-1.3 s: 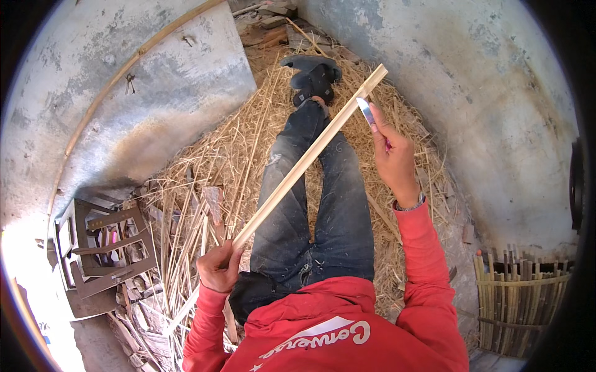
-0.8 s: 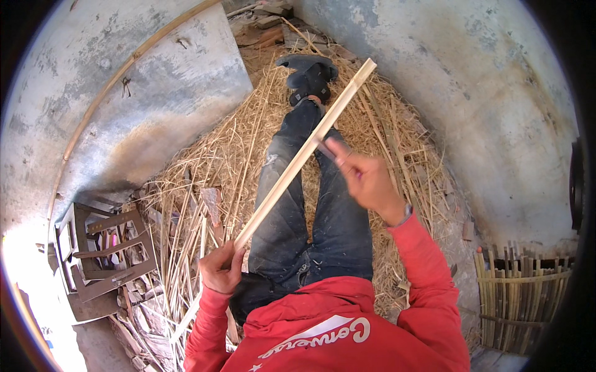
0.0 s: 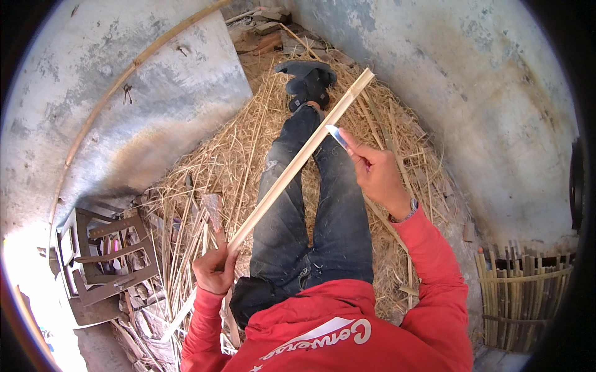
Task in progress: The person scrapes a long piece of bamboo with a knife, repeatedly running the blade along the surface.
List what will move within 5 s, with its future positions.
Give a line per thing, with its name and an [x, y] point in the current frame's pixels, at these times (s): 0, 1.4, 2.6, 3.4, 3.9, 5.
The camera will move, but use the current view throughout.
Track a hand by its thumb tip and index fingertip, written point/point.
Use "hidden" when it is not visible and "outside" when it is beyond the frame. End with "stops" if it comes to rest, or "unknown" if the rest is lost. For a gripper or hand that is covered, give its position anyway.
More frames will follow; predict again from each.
long flat bamboo strip: [270, 198] [276, 197] [282, 186] [283, 191] [284, 195] [286, 199]
knife with pink handle: [349, 150] [297, 221] [353, 156] [344, 165] [326, 198] [322, 208]
left hand: [234, 252]/[230, 249] [266, 229]/[257, 218] [252, 242]/[249, 227] [252, 245]/[249, 232] [257, 245]/[255, 232] [264, 246]/[263, 234]
right hand: [355, 146]/[353, 147] [307, 216]/[297, 196] [348, 154]/[346, 128] [342, 164]/[337, 143] [324, 201]/[315, 182] [318, 213]/[310, 193]

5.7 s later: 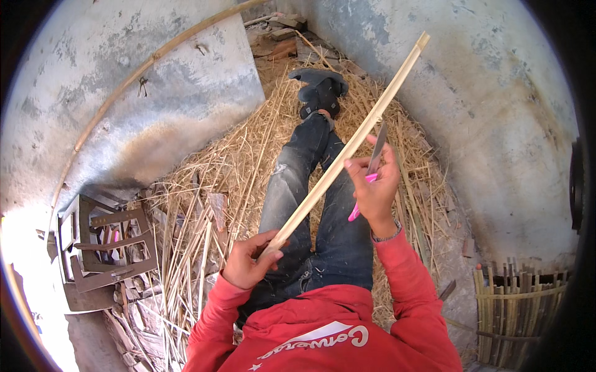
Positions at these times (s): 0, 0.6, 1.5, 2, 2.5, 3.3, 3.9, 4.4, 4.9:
long flat bamboo strip: [312, 198] [295, 191] [300, 194] [300, 193] [303, 193] [298, 190] [298, 186] [298, 186] [303, 183]
knife with pink handle: [372, 171] [380, 172] [313, 227] [346, 191] [344, 193] [332, 198] [326, 208] [325, 211] [349, 188]
left hand: [279, 250]/[283, 236] [255, 243]/[259, 238] [265, 242]/[269, 232] [261, 244]/[265, 233] [262, 243]/[267, 232] [266, 240]/[268, 230] [267, 234]/[271, 224] [270, 232]/[274, 226] [265, 239]/[267, 226]
right hand: [349, 161]/[365, 140] [375, 165]/[378, 145] [315, 229]/[305, 208] [344, 190]/[339, 166] [341, 193]/[338, 171] [333, 199]/[329, 176] [326, 205]/[319, 185] [323, 208]/[317, 185] [345, 187]/[344, 162]

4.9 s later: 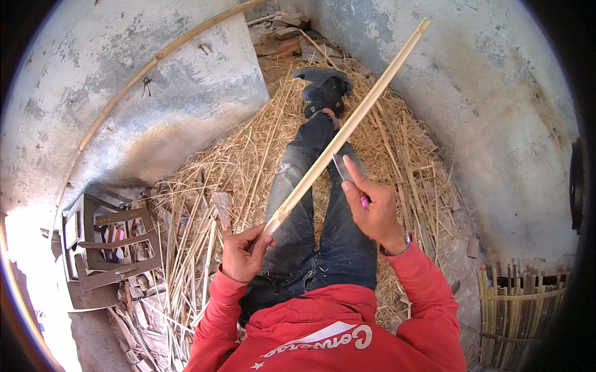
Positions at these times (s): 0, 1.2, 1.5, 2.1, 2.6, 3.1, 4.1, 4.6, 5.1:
long flat bamboo strip: [307, 181] [311, 186] [310, 183] [311, 183] [312, 185] [310, 184] [307, 192] [307, 189] [307, 197]
knife with pink handle: [353, 186] [346, 197] [354, 187] [353, 188] [333, 216] [331, 216] [331, 216] [351, 190] [322, 221]
right hand: [349, 186]/[348, 160] [341, 198]/[339, 170] [352, 188]/[349, 163] [348, 190]/[347, 166] [329, 216]/[322, 189] [324, 223]/[318, 197] [312, 214]/[318, 213] [349, 189]/[345, 163] [318, 223]/[311, 201]

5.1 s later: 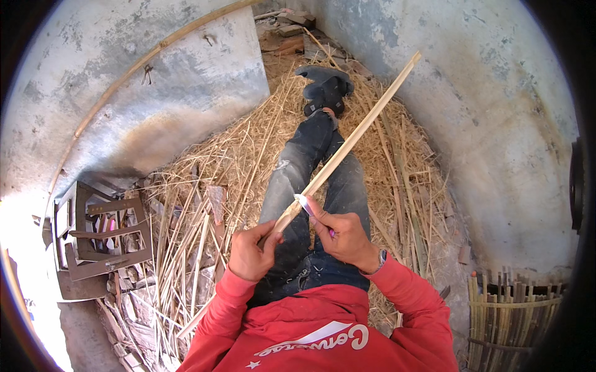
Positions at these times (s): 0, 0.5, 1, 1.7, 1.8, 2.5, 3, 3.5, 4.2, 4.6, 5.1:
long flat bamboo strip: [305, 195] [307, 197] [302, 195] [288, 186] [298, 188] [313, 199] [313, 199] [318, 203] [310, 196] [314, 206] [304, 194]
knife with pink handle: [319, 220] [340, 206] [321, 206] [381, 189] [353, 189] [316, 219] [324, 195] [315, 234] [328, 207] [323, 216] [367, 181]
left hand: [276, 234]/[278, 226] [276, 235]/[277, 226] [277, 233]/[277, 221] [264, 224]/[265, 214] [270, 227]/[270, 216] [283, 234]/[282, 223] [284, 234]/[284, 224] [282, 241]/[285, 233] [283, 233]/[283, 221] [286, 236]/[289, 224] [272, 227]/[274, 215]
right hand: [315, 222]/[309, 199] [320, 201]/[322, 182] [302, 202]/[307, 202] [364, 183]/[369, 170] [351, 191]/[353, 165] [312, 218]/[301, 200] [325, 198]/[322, 175] [316, 225]/[301, 208] [307, 203]/[313, 206] [309, 215]/[317, 210] [363, 176]/[366, 153]

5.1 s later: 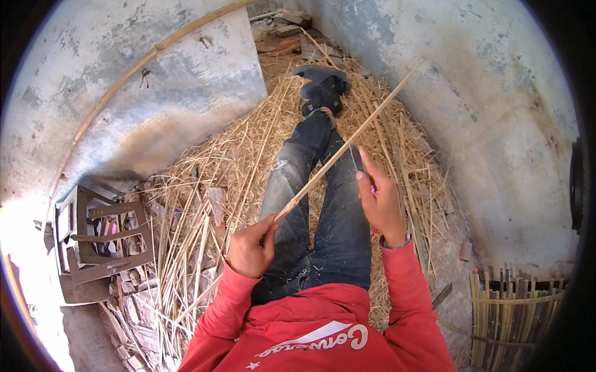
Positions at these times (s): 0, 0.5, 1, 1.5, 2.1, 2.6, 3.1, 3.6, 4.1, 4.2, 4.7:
long flat bamboo strip: [301, 194] [308, 190] [303, 195] [304, 186] [304, 189] [303, 191] [296, 204] [301, 198] [288, 190] [292, 193] [285, 193]
knife with pink handle: [364, 179] [376, 159] [367, 154] [387, 155] [347, 160] [320, 187] [327, 187] [302, 218] [312, 191] [309, 193] [289, 214]
right hand: [360, 175]/[362, 151] [373, 153]/[378, 129] [372, 152]/[373, 131] [386, 153]/[377, 143] [352, 161]/[354, 177] [326, 184]/[329, 201] [309, 194]/[315, 204] [291, 220]/[296, 218] [292, 204]/[305, 197] [289, 206]/[302, 201] [283, 215]/[290, 213]

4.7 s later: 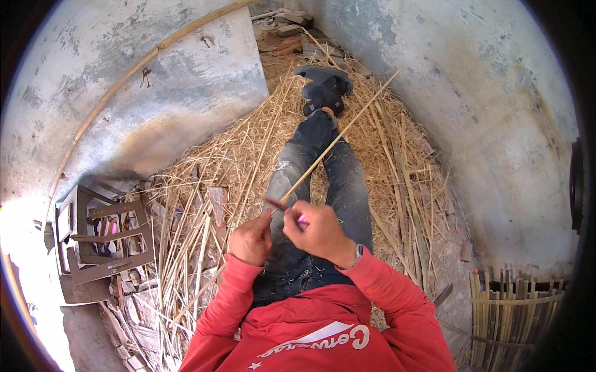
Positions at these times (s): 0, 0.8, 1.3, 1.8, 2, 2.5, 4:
long flat bamboo strip: [289, 193] [291, 197] [306, 191] [285, 178] [285, 178] [286, 183] [272, 207]
knife with pink handle: [293, 215] [393, 125] [324, 186] [351, 198] [350, 204] [373, 172] [366, 146]
left hand: [266, 226]/[269, 212] [240, 244]/[232, 244] [264, 231]/[255, 234] [250, 240]/[245, 241] [249, 239]/[244, 240] [251, 242]/[245, 243] [254, 221]/[248, 222]
right hand: [287, 216]/[294, 214] [390, 126]/[388, 136] [320, 185]/[322, 196] [342, 179]/[344, 167] [336, 186]/[339, 171] [353, 163]/[350, 178] [363, 150]/[364, 136]

